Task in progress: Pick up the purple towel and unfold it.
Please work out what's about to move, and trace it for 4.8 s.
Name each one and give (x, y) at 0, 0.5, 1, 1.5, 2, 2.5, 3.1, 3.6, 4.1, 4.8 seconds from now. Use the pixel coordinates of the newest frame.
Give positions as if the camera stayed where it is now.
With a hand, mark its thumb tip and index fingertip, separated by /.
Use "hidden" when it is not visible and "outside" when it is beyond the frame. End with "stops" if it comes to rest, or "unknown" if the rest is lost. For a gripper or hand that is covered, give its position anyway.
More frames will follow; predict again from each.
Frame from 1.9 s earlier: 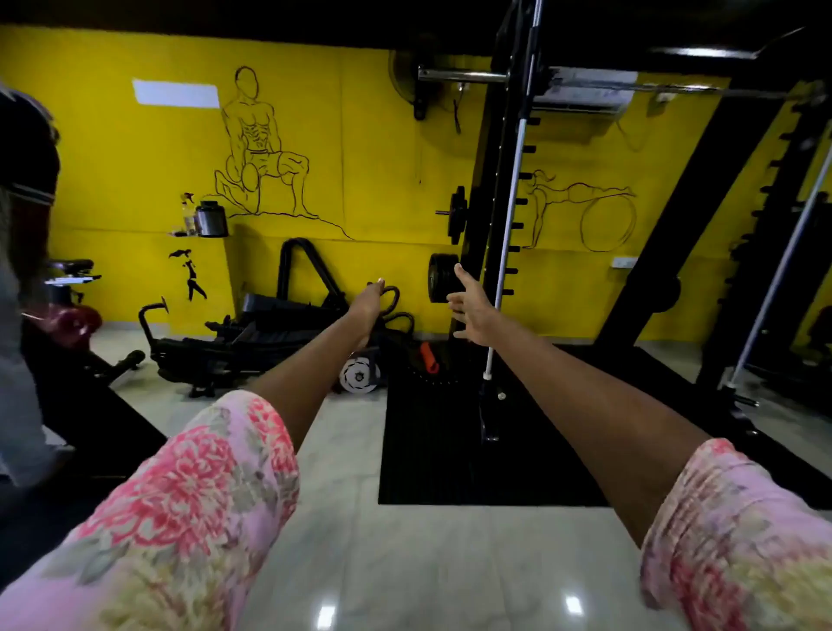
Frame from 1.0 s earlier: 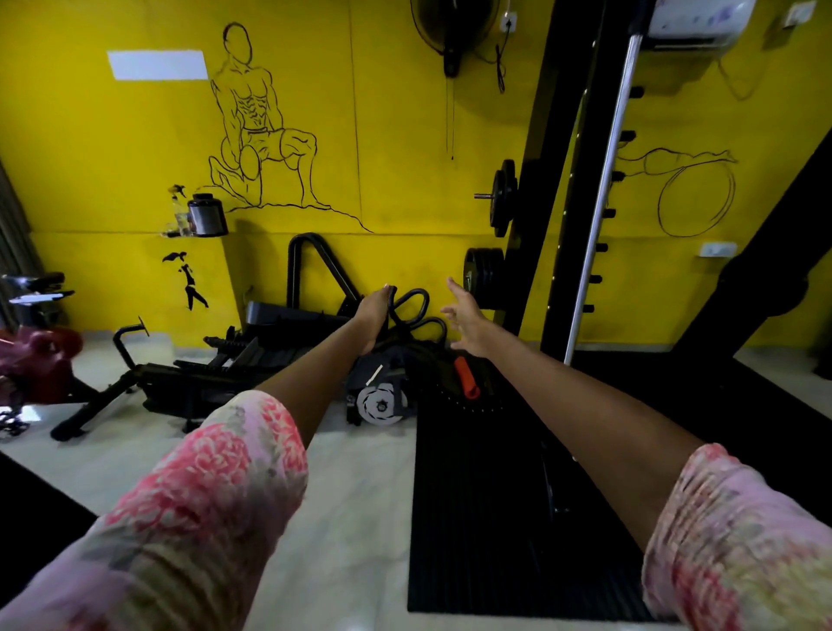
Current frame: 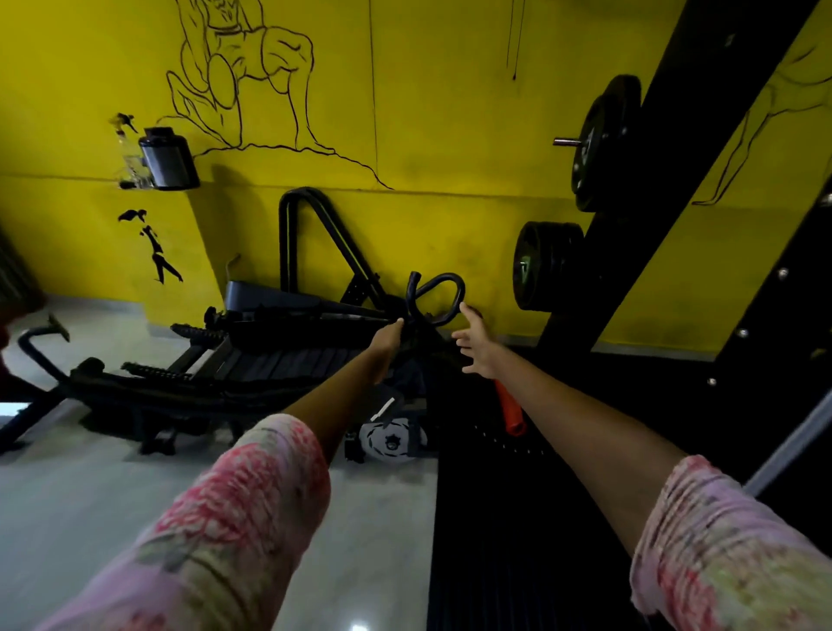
purple and black towel: (416, 377) (416, 377) (416, 377) (416, 377) (416, 377) (417, 385) (427, 378) (432, 361) (434, 314) (461, 297)
left hand: (402, 322)/(405, 335) (425, 300)/(429, 312) (423, 300)/(424, 312) (417, 320)/(416, 328) (407, 348)/(402, 350) (402, 356)/(395, 356) (404, 349)/(409, 348) (427, 335)/(424, 336) (422, 307)/(422, 306) (453, 269)/(452, 269)
right hand: (457, 307)/(449, 344) (469, 294)/(465, 323) (450, 297)/(446, 322) (441, 312)/(437, 332) (430, 345)/(430, 352) (425, 362)/(427, 354) (437, 361)/(442, 363) (438, 331)/(435, 338) (445, 289)/(443, 293) (493, 283)/(504, 288)

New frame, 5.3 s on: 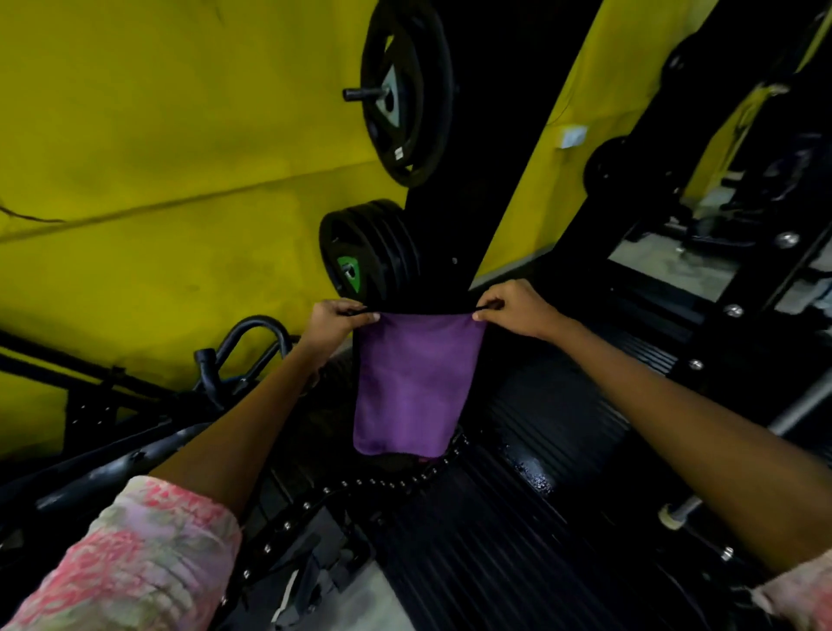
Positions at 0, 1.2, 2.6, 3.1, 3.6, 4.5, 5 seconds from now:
purple and black towel: (413, 383) (487, 363) (442, 368) (445, 353) (433, 324) (451, 330) (444, 317)
left hand: (376, 317)/(369, 312) (461, 276)/(475, 264) (437, 302)/(453, 293) (436, 302)/(441, 289) (398, 277)/(413, 275) (400, 271)/(407, 266) (381, 265)/(381, 246)
right hand: (475, 315)/(474, 312) (456, 266)/(491, 233) (449, 299)/(446, 308) (466, 287)/(455, 287) (476, 316)/(488, 319) (490, 253)/(497, 264) (464, 271)/(504, 228)

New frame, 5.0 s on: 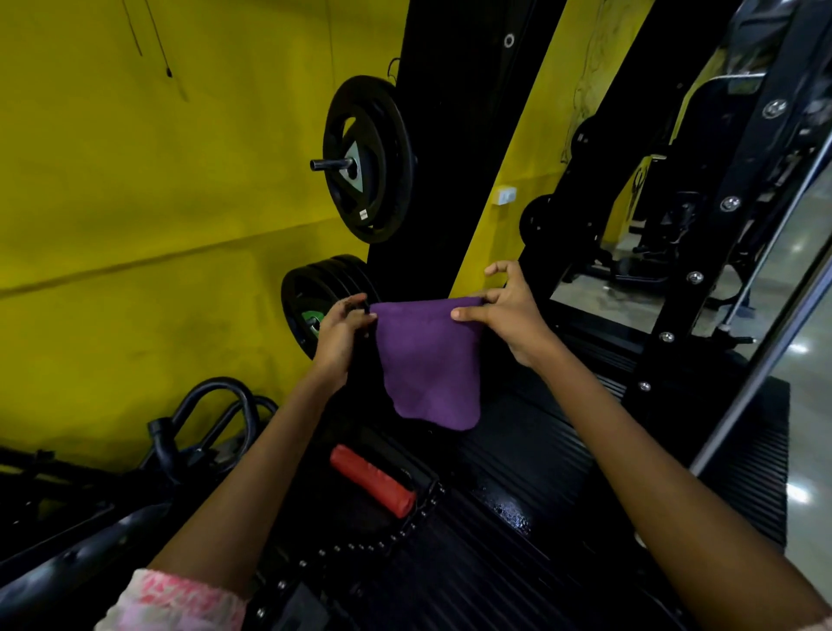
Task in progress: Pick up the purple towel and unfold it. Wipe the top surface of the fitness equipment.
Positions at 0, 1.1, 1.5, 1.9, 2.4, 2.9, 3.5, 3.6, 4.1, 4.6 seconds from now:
purple and black towel: (430, 362) (425, 344) (434, 370) (438, 323) (439, 259) (437, 155) (491, 19) outside outside outside
left hand: (369, 317)/(367, 300) (414, 239)/(392, 278) (449, 274)/(420, 305) (392, 279)/(421, 301) (395, 214)/(409, 222) (403, 112)/(413, 119) outside outside outside outside
right hand: (451, 318)/(482, 279) (459, 400)/(454, 384) (426, 344)/(426, 328) (447, 268)/(442, 267) (455, 236)/(451, 216) (448, 107)/(433, 130) outside outside outside outside

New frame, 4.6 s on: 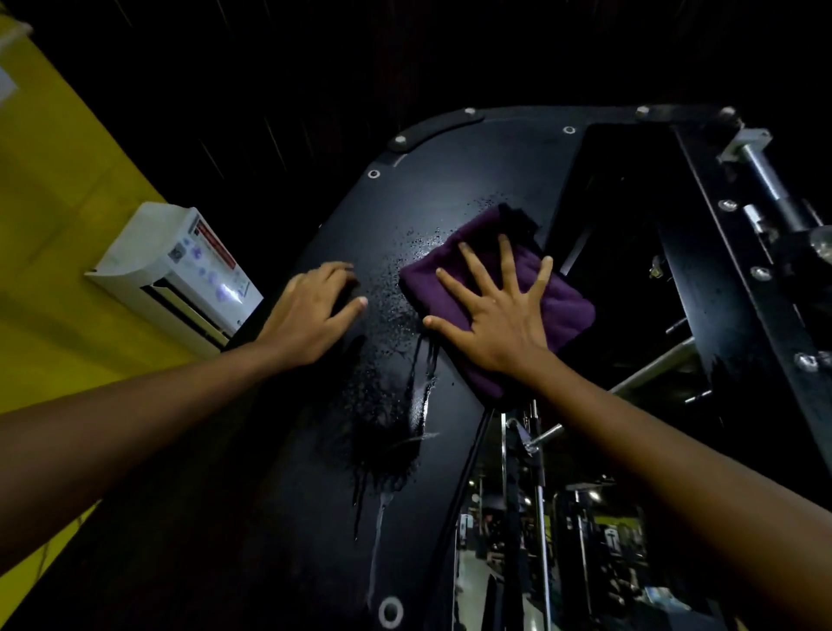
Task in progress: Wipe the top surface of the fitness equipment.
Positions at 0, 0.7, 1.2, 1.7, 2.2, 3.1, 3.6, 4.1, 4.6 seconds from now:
purple and black towel: (494, 299) (455, 263) (528, 212) (442, 220) (484, 188) (467, 195) (434, 159) (535, 153) (475, 151)
left hand: (368, 300)/(355, 285) (367, 303)/(353, 254) (365, 300)/(345, 251) (364, 300)/(338, 250) (361, 299)/(339, 246) (367, 295)/(344, 264) (396, 212)/(386, 196) (392, 212)/(387, 195) (394, 226)/(384, 194)
right hand: (427, 317)/(439, 262) (411, 265)/(414, 227) (481, 198)/(499, 169) (402, 236)/(392, 203) (440, 190)/(451, 166) (426, 190)/(447, 165) (405, 167)/(407, 149) (499, 151)/(523, 136) (449, 155)/(448, 139)

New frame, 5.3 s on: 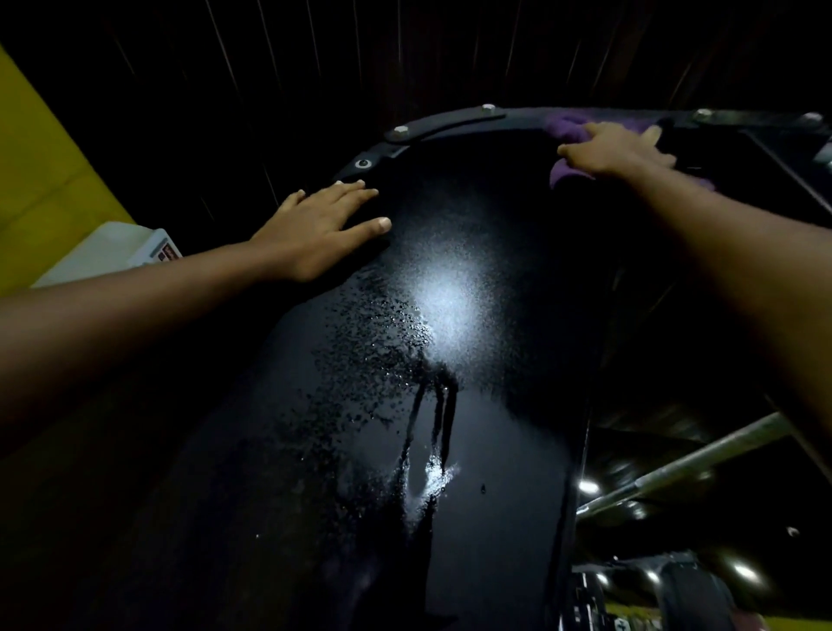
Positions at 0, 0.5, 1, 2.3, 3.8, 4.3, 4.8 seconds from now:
purple and black towel: (618, 154) (468, 144) (538, 151) (322, 255) (429, 261) (498, 280) (514, 361)
left hand: (384, 221)/(375, 185) (393, 228)/(377, 186) (369, 209)/(347, 172) (174, 274)/(151, 226) (196, 283)/(211, 311) (247, 270)/(266, 253) (255, 280)/(264, 255)
right hand: (568, 150)/(583, 130) (422, 146)/(427, 133) (492, 149)/(510, 135) (254, 272)/(238, 232) (353, 277)/(349, 233) (412, 305)/(404, 249) (434, 410)/(381, 326)

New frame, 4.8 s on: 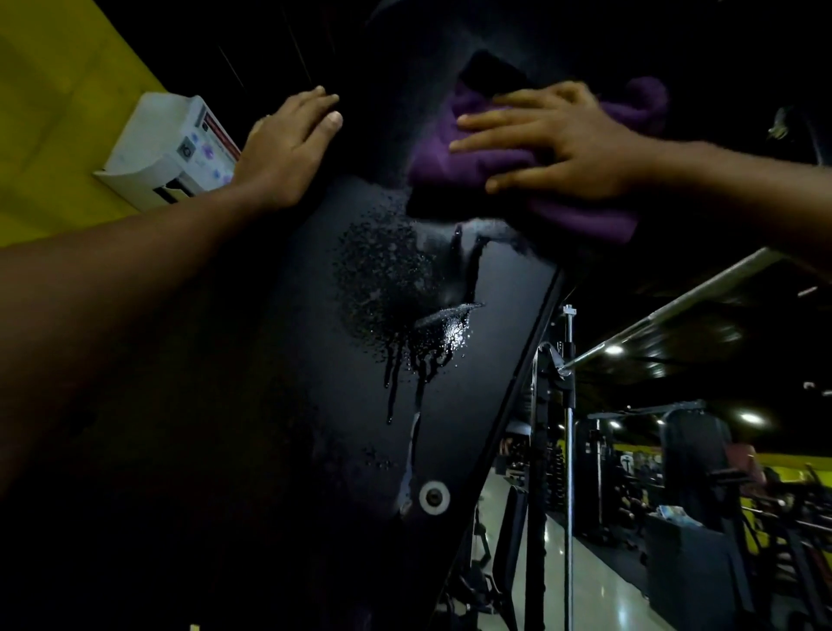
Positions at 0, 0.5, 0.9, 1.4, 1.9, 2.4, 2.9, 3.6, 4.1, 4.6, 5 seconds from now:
purple and black towel: (539, 154) (501, 196) (443, 194) (456, 200) (452, 230) (459, 273) (452, 277) (402, 271) (340, 240) (347, 191) (346, 186)
left hand: (332, 113)/(331, 94) (332, 115)/(330, 89) (333, 118)/(330, 94) (333, 119)/(329, 95) (318, 142)/(312, 110) (276, 234)/(269, 189) (213, 343)/(194, 290) (162, 454)/(141, 339) (141, 473)/(110, 357) stops
right hand: (481, 190)/(439, 139) (450, 230)/(408, 179) (372, 215)/(362, 149) (385, 211)/(376, 147) (380, 235)/(372, 171) (403, 304)/(375, 249) (393, 315)/(362, 249) (335, 280)/(333, 213) (273, 256)/(269, 194) (286, 184)/(296, 130) (290, 207)/(268, 156)

